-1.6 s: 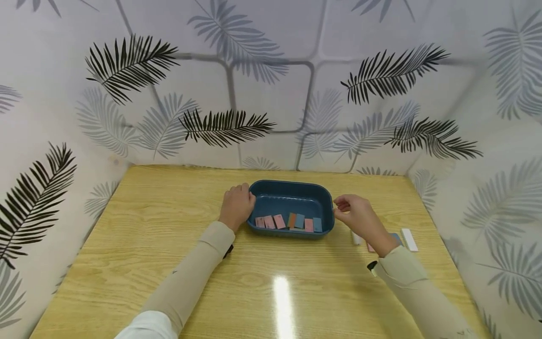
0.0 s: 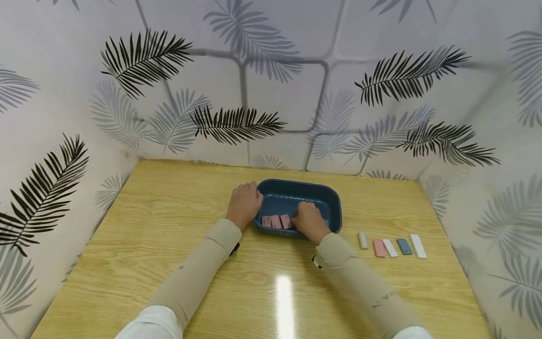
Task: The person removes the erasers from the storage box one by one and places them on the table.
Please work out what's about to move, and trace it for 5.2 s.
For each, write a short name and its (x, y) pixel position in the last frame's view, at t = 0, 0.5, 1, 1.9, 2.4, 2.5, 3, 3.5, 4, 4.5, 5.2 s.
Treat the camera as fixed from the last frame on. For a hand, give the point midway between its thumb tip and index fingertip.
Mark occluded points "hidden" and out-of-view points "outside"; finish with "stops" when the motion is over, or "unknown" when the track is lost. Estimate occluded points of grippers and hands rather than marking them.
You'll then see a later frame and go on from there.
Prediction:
orange and green eraser: hidden (297, 218) (305, 201) (365, 218) (407, 246) (418, 253) (427, 273) stops
right hand: (297, 218) (297, 217) (304, 199) (360, 214) (400, 239) (406, 245) (416, 261) (411, 253) (362, 220) (323, 210) (302, 209)

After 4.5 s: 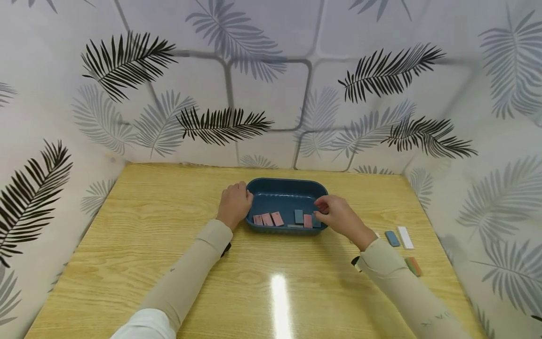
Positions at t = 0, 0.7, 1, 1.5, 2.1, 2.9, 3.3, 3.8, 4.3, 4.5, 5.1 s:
blue eraser: (299, 217) (296, 215) (296, 213) (293, 208) (314, 198) (383, 235) (390, 258) (390, 264) stops
right hand: (312, 207) (293, 207) (294, 208) (289, 208) (309, 195) (374, 228) (379, 250) (377, 247) (343, 215) (318, 208) (283, 211)

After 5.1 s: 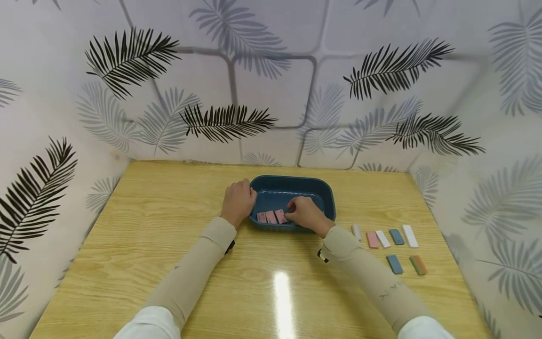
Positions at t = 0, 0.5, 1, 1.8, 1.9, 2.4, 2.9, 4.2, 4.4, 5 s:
pink printed eraser: (280, 217) (279, 215) (279, 213) (323, 200) (332, 202) (369, 237) (378, 260) hidden hidden (377, 264)
right hand: (287, 209) (281, 214) (282, 214) (320, 200) (329, 202) (363, 232) (371, 253) (300, 207) (288, 205) (272, 215)

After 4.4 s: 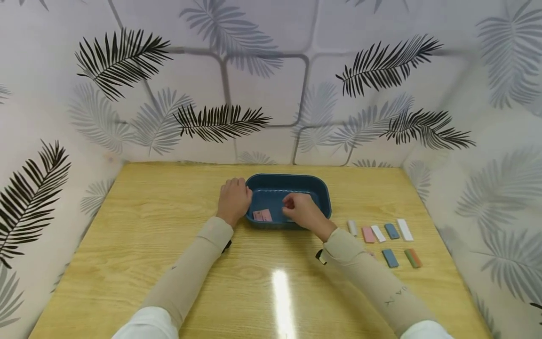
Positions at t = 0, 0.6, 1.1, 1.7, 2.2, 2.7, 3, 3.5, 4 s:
pink printed eraser: (266, 216) (263, 214) (260, 212) (280, 199) (328, 203) (349, 238) (346, 251) (341, 256) (344, 259)
right hand: (283, 203) (268, 213) (263, 213) (281, 200) (325, 201) (344, 232) (341, 245) (338, 240) (313, 215)

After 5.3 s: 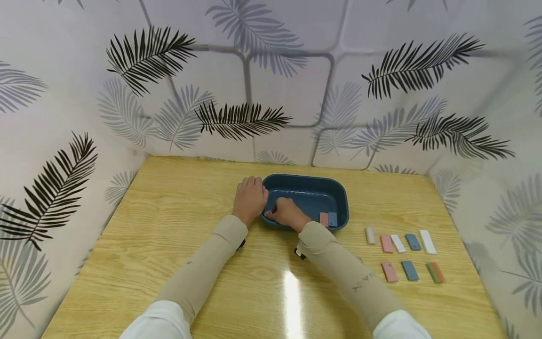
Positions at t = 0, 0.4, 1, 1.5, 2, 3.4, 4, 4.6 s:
pink printed eraser: (269, 214) (272, 211) (300, 207) (329, 218) (352, 243) (338, 274) stops
right hand: (272, 214) (275, 212) (300, 204) (328, 214) (347, 235) (327, 216) (316, 216) (308, 220)

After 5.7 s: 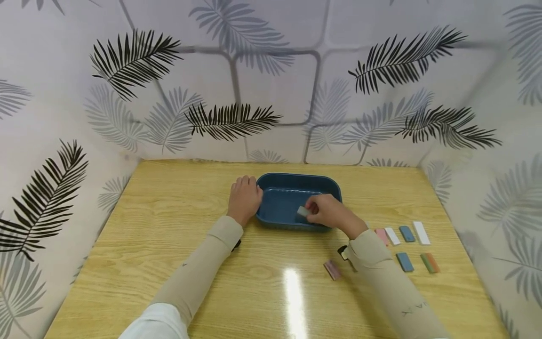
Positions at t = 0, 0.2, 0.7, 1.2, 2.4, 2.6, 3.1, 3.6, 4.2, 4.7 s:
gray eraser: (304, 212) (313, 215) (369, 228) (434, 250) (443, 260) stops
plain pink eraser: (318, 216) (318, 216) (318, 216) (318, 216) (318, 216) (318, 216) (315, 215) (311, 212) (306, 210) (291, 207)
right hand: (305, 210) (313, 212) (368, 225) (424, 246) (358, 209) (331, 206) (315, 212) (309, 209) (307, 211) (293, 208)

